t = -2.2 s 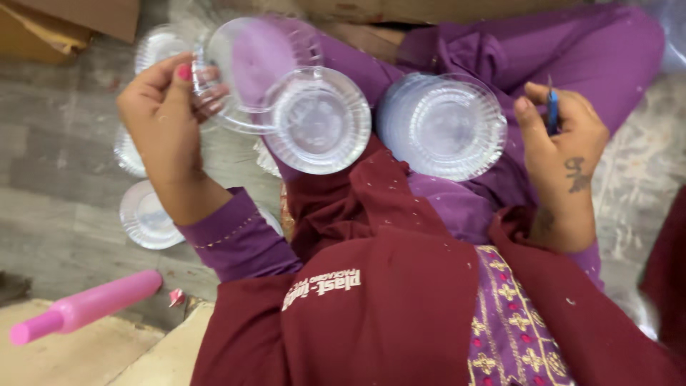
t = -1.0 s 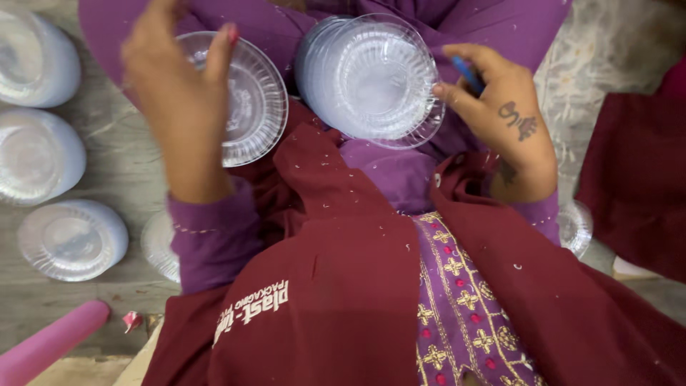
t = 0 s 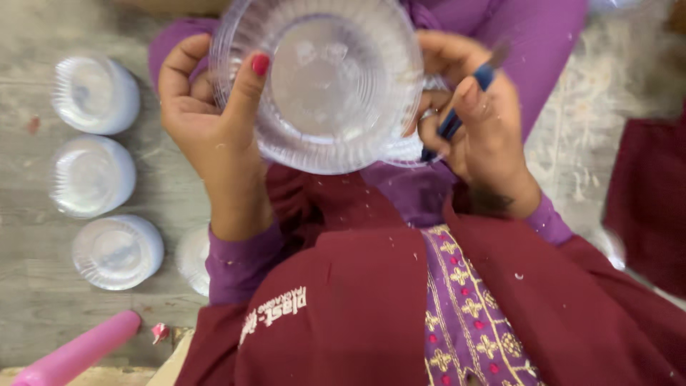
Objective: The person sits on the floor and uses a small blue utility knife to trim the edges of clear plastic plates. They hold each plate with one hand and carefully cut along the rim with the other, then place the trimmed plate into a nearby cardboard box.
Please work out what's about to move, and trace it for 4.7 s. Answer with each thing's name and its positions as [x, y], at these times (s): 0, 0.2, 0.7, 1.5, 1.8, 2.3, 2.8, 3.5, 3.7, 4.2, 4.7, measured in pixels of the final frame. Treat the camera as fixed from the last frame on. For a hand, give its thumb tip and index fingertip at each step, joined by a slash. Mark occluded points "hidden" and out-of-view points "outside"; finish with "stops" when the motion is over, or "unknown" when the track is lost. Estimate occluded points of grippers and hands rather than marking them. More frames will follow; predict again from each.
blue utility knife: [464, 102] [507, 106] [595, 82] [594, 100] [627, 101] [665, 85] [518, 80] [568, 94] [578, 104] [632, 104] outside
small stack of clear plastic plates: [316, 73] [363, 86] [415, 111] [402, 101] [392, 97] [322, 69] [353, 75] [405, 128] [412, 140] [401, 124] [319, 70]
clear plastic plate: hidden hidden hidden hidden [443, 85] [541, 46] hidden hidden hidden hidden hidden
clear plastic plate: hidden hidden hidden hidden hidden hidden hidden [448, 99] [454, 111] [517, 78] [562, 81]
left hand: [257, 63]/[213, 43] [299, 82]/[287, 58] [381, 152]/[340, 61] [332, 107]/[317, 58] [337, 99]/[316, 52] [261, 77]/[238, 38] [290, 91]/[272, 53] [363, 131]/[365, 86] [367, 137]/[380, 98] [344, 119]/[354, 81] [264, 94]/[265, 62]
right hand: [434, 90]/[427, 43] [431, 93]/[460, 50] [526, 49]/[524, 52] [519, 73]/[534, 65] [577, 50]/[592, 78] [625, 42]/[642, 34] [472, 74]/[475, 58] [526, 70]/[538, 52] [532, 71]/[540, 67] [627, 52]/[669, 26] outside

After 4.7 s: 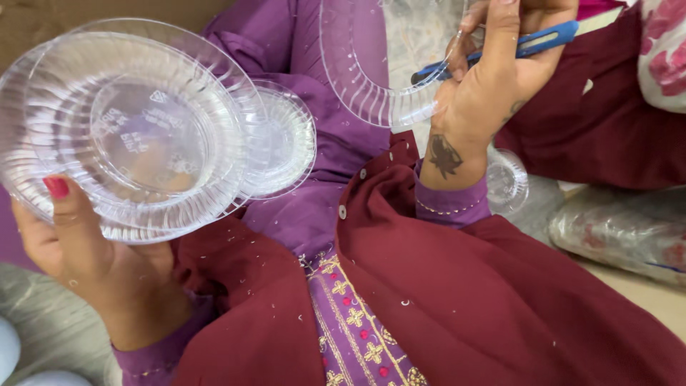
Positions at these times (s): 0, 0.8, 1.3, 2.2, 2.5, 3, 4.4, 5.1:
blue utility knife: [520, 46] [362, 47] [413, 48] [394, 56] [310, 120] [306, 110] outside [335, 89]
small stack of clear plastic plates: [129, 131] [162, 123] [100, 201] [138, 241] stops
clear plastic plate: hidden hidden [272, 82] [293, 100] [271, 55] [262, 65] [256, 67] [261, 133]
left hand: [67, 188]/[60, 147] [83, 172]/[64, 132] [49, 204]/[43, 168] [247, 120]/[241, 70] [235, 119]/[229, 54] [231, 123]/[229, 65] [238, 116]/[242, 67] [278, 130]/[273, 105]
right hand: outside [329, 40]/[320, 24] [355, 40]/[357, 21] [358, 49]/[359, 9] [314, 116]/[318, 72] [307, 116]/[317, 82] [344, 6]/outside [331, 76]/[311, 62]

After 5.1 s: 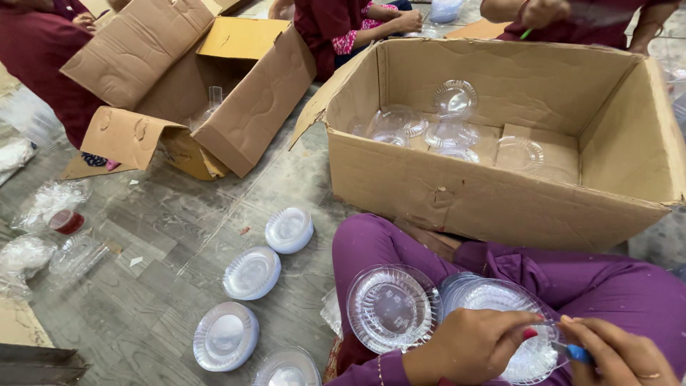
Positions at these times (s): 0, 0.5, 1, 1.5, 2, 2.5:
blue utility knife: [577, 353] [573, 364] [560, 316] [574, 343] [528, 345] [527, 344]
clear plastic plate: [514, 327] [518, 325] [515, 308] [512, 328] [491, 321] [485, 318]
left hand: [528, 335]/[536, 321] [529, 334]/[533, 322] [514, 313]/[521, 298] [522, 334]/[530, 314] [504, 326]/[510, 312] [496, 329]/[505, 315]
right hand: [579, 343]/[570, 322] [564, 353]/[566, 325] [540, 288]/[547, 278] [560, 327]/[558, 313] [535, 325]/[528, 311] [529, 326]/[522, 314]

